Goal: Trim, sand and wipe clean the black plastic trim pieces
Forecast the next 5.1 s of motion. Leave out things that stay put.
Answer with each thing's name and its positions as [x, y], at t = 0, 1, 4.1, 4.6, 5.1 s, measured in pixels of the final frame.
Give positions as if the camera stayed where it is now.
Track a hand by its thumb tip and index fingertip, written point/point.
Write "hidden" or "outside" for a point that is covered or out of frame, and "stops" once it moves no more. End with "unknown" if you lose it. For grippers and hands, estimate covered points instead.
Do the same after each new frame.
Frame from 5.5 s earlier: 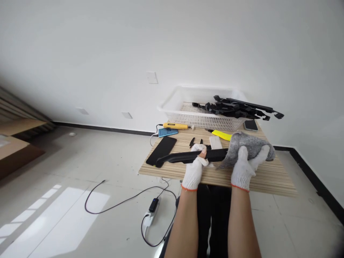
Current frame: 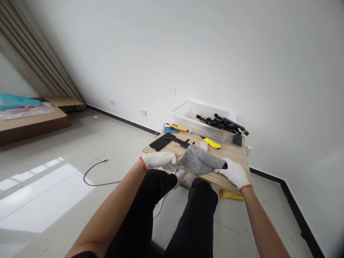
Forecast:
long black plastic trim piece: [193, 159] [211, 167] [209, 158] [209, 161] [210, 165]
gray cleaning cloth: [200, 161] [189, 159] [181, 153] [182, 151] [182, 154]
right hand: [216, 169]/[221, 162] [248, 193]/[253, 181] [234, 166]/[236, 160] unknown

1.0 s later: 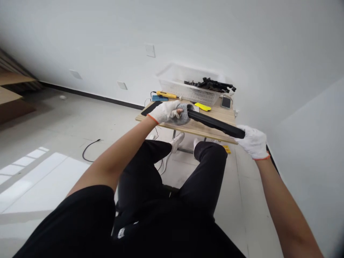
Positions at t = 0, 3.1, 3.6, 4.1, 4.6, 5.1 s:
gray cleaning cloth: [183, 115] [174, 115] [175, 113] [176, 116] [176, 121] [176, 125]
left hand: [184, 108]/[178, 109] [174, 99]/[172, 105] [174, 100]/[172, 107] [172, 103]/[173, 108] [178, 112]/[180, 105] [174, 114]/[178, 116]
right hand: [233, 134]/[237, 126] [222, 120]/[224, 116] unknown

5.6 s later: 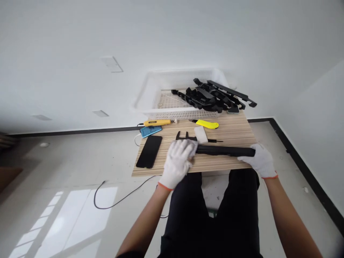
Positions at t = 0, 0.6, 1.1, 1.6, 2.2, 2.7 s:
gray cleaning cloth: [189, 149] [191, 152] [183, 154] [171, 142] [189, 155] [176, 156]
left hand: [189, 157]/[189, 144] [188, 149]/[194, 147] [176, 143]/[172, 126] [169, 142]/[172, 129] [189, 146]/[186, 132] [161, 146]/[151, 138]
right hand: [239, 154]/[249, 148] [239, 154]/[249, 149] [239, 153]/[248, 147] [238, 155]/[247, 146] [234, 152]/[240, 144] unknown

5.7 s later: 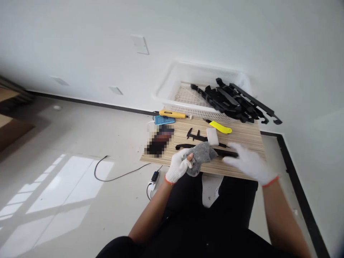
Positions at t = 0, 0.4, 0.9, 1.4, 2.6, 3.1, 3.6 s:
gray cleaning cloth: [200, 156] [217, 157] [216, 163] [213, 163] [213, 163] [211, 163] [229, 172]
white-edged smartphone: hidden hidden [254, 114] [250, 129] stops
left hand: [193, 153]/[194, 156] [209, 146]/[205, 133] [259, 127]/[251, 120] [250, 132]/[239, 124] [252, 131]/[243, 127] [213, 171]/[214, 169] [227, 168]/[229, 162]
right hand: [218, 161]/[222, 143] [219, 161]/[221, 153] [214, 162]/[217, 159] [212, 165]/[215, 156] [213, 164]/[215, 155] [214, 165]/[216, 157] [230, 170]/[223, 166]

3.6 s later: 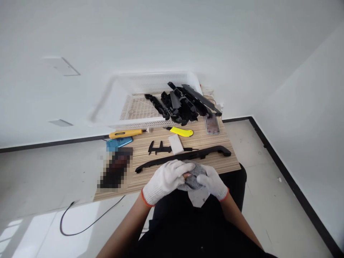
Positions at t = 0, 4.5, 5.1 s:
gray cleaning cloth: [193, 177] [149, 152] [161, 164]
left hand: [189, 174]/[192, 166] [101, 171]/[120, 155] [146, 173]/[147, 161]
right hand: [192, 175]/[188, 171] [175, 164]/[164, 154] [163, 168]/[162, 162]

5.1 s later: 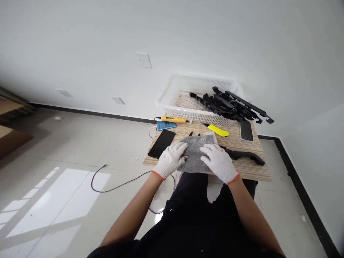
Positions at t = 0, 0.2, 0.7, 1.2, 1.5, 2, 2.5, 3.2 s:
long black plastic trim piece: [225, 153] [225, 153] [222, 162] [232, 171] [236, 176] [227, 182] [230, 169] [236, 147]
gray cleaning cloth: [196, 153] [197, 153] [197, 162] [201, 174] [208, 176] [229, 182] [228, 176] [225, 164]
left hand: [186, 155]/[188, 146] [182, 153]/[187, 146] [184, 157]/[183, 156] [196, 166]/[190, 167] [206, 168]/[203, 166] [215, 178]/[219, 168] [218, 172]/[223, 162] [244, 138]/[239, 128]
right hand: [204, 155]/[202, 150] [233, 156]/[236, 147] [254, 169]/[255, 164] [260, 177]/[260, 170] [250, 177]/[252, 170] [250, 185]/[252, 177] [246, 177]/[248, 169] [251, 169]/[245, 156]

